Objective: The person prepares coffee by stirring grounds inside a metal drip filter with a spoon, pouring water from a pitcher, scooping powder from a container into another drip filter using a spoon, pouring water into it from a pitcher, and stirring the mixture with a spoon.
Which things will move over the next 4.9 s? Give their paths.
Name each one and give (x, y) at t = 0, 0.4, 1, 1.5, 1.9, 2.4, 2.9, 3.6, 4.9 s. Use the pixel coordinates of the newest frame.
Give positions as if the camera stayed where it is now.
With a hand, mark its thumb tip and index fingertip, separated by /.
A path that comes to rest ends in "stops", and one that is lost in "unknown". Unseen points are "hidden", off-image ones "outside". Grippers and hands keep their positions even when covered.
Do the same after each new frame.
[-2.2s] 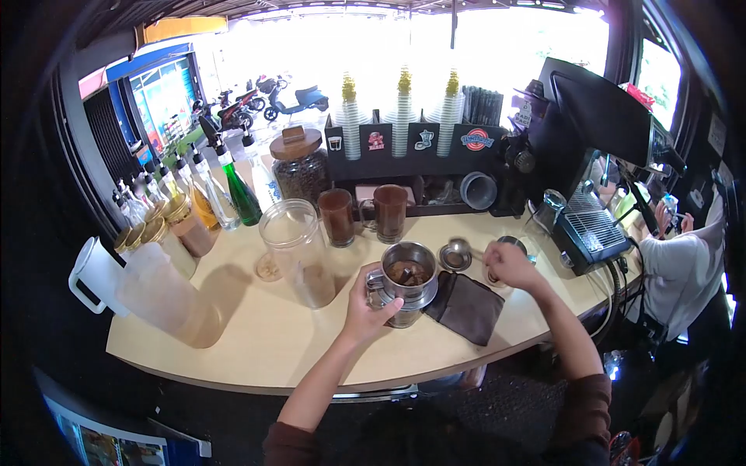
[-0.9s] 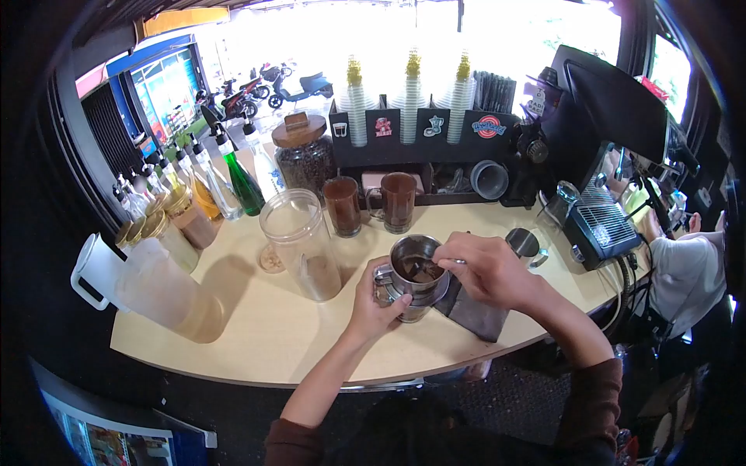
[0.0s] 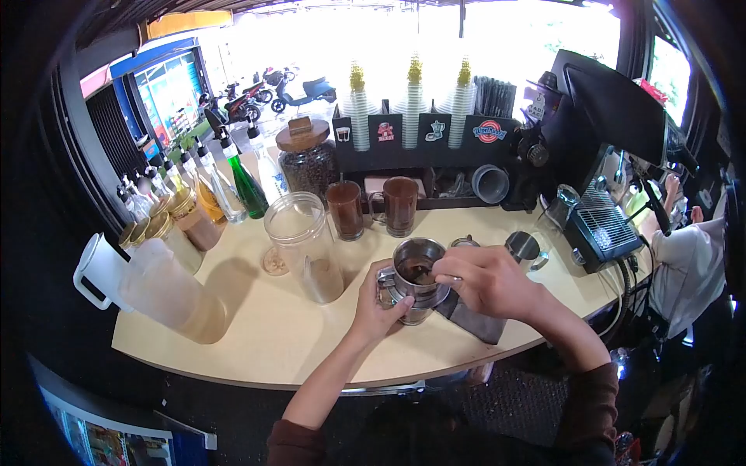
metal drip coffee filter: (418, 269) (419, 270) (420, 271) (421, 270) (421, 270) (425, 273) (425, 271) (424, 268) (439, 260)
metal spoon: (434, 277) (430, 271) (444, 253) (434, 260) (440, 257) (449, 262) (444, 266) (446, 255) (481, 232)
left hand: (414, 297)/(396, 261) (414, 299)/(397, 263) (414, 297)/(396, 263) (413, 298)/(396, 264) (412, 298)/(395, 263) (408, 309)/(371, 285) (445, 290)/(388, 254) (447, 291)/(404, 247) (437, 291)/(422, 226)
right hand: (448, 282)/(439, 272) (443, 280)/(440, 269) (450, 258)/(444, 249) (445, 266)/(440, 257) (450, 260)/(444, 253) (458, 267)/(451, 257) (453, 270)/(446, 261) (456, 260)/(447, 252) (480, 241)/(473, 241)

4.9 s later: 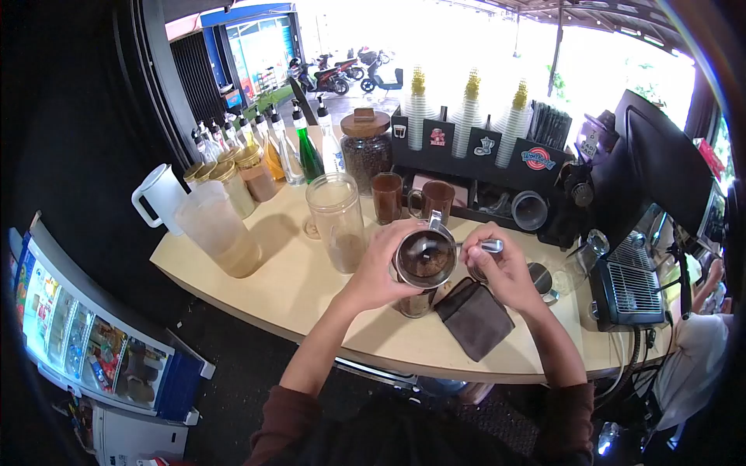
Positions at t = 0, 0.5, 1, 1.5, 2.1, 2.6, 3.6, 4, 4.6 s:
metal spoon: (471, 245) (454, 246) (452, 267) (454, 271) (448, 273) (443, 281) (447, 259) (453, 263) (445, 274)
left hand: (425, 287)/(425, 226) (424, 290)/(430, 231) (421, 291)/(428, 235) (424, 288)/(429, 235) (426, 291)/(423, 235) (430, 289)/(426, 239) (436, 277)/(415, 228) stops
right hand: (466, 252)/(463, 251) (470, 252)/(466, 252) (471, 264)/(461, 266) (471, 267)/(461, 268) (464, 267)/(453, 268) (454, 280)/(449, 276) (453, 263)/(450, 255) (450, 274)/(456, 264) (448, 288)/(452, 278)

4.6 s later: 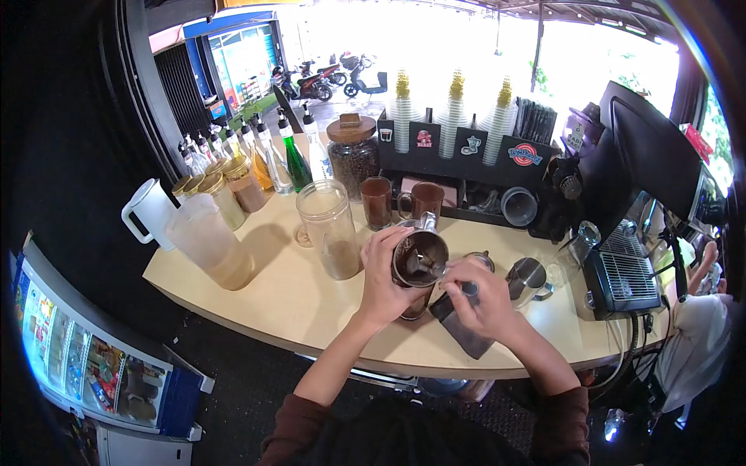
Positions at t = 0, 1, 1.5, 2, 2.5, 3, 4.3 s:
metal spoon: (441, 275) (433, 254) (444, 249) (430, 248) (405, 245) (388, 251) (373, 255)
small steel pitcher: (525, 278) (525, 278) (525, 278) (525, 278) (525, 278) (527, 272) (436, 225)
left hand: (431, 280)/(410, 229) (416, 288)/(420, 228) (426, 289)/(409, 234) (423, 275)/(412, 232) (411, 252)/(410, 248) (381, 250)/(380, 247) (364, 257)/(366, 252)
right hand: (444, 288)/(447, 278) (447, 254)/(441, 255) (456, 237)/(450, 242) (428, 245)/(430, 245) (550, 284)/(553, 279) (551, 269)/(547, 281) (465, 215)/(484, 215)

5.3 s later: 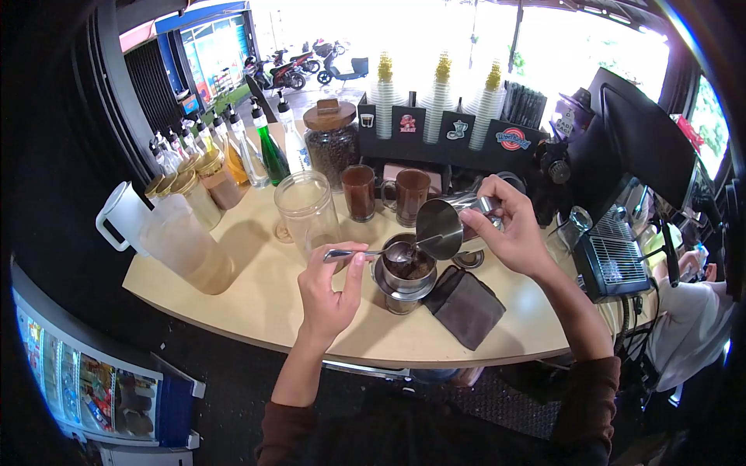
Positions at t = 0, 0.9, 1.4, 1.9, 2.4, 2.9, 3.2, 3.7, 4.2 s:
metal spoon: (368, 253) (353, 246) (353, 245) (353, 245) (346, 246) (349, 250) (351, 251) (365, 254) (385, 254)
small steel pitcher: (444, 227) (445, 212) (443, 213) (442, 214) (430, 218) (445, 222) (460, 223) (506, 252) (514, 271)
left hand: (359, 255)/(360, 248) (343, 248)/(345, 242) unknown
right hand: (463, 213)/(479, 213) (467, 199)/(484, 199) (463, 200)/(478, 200) (460, 202)/(474, 202) (446, 207)/(461, 205) (462, 212)/(480, 209) (478, 213)/(493, 210) (529, 239)/(536, 246) (537, 266)/(538, 268)

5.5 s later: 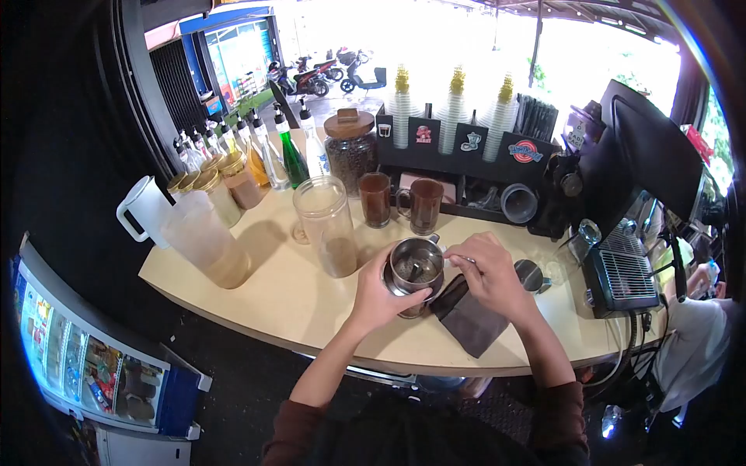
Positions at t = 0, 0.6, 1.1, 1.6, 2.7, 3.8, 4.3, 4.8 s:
metal drip coffee filter: (415, 267) (412, 255) (412, 254) (415, 255) (413, 247) (410, 241) (418, 253) (418, 256)
metal spoon: (452, 257) (443, 269) (439, 275) (442, 277) (436, 241) (474, 275) (474, 293) (474, 293)
left hand: (429, 291)/(406, 245) (428, 280)/(398, 228) (428, 285)/(401, 228) (424, 285)/(406, 230) (416, 279)/(413, 218) (418, 271)/(401, 211) (418, 282)/(419, 223) (417, 283)/(423, 226)
right hand: (453, 264)/(446, 261) (443, 270)/(441, 262) (441, 281)/(438, 273) (442, 288)/(442, 278) (435, 240)/(430, 248) (481, 303)/(474, 289) (519, 290)/(514, 277) (544, 279)/(541, 288)

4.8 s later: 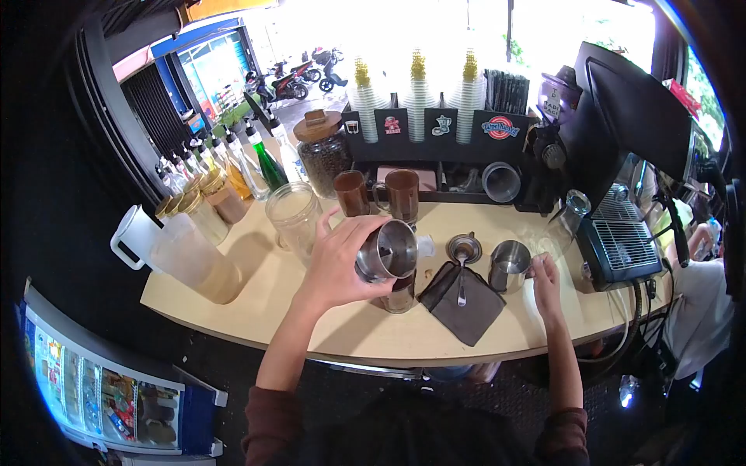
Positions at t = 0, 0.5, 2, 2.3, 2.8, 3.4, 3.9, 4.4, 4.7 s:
metal drip coffee filter: (388, 252) (387, 253) (388, 256) (387, 256) (385, 246) (382, 237) (388, 256) stops
small steel pitcher: (508, 264) (466, 239) (419, 220) (408, 216) (427, 205) (510, 262) (516, 267) (509, 271) (509, 271)
left hand: (392, 279)/(388, 221) (391, 280)/(390, 223) (394, 284)/(382, 228) (395, 284)/(379, 228) (389, 273)/(368, 221) (390, 263)/(368, 207) (394, 281)/(377, 227) (372, 285)/(339, 225) (312, 256)/(267, 231)
right hand: (535, 257)/(533, 267) (494, 221)/(507, 224) (434, 206)/(451, 203) (423, 201)/(441, 197) (454, 187)/(476, 192) (536, 250)/(541, 261) (546, 261)/(542, 271) (550, 267)/(553, 264) (479, 240)/(485, 223)

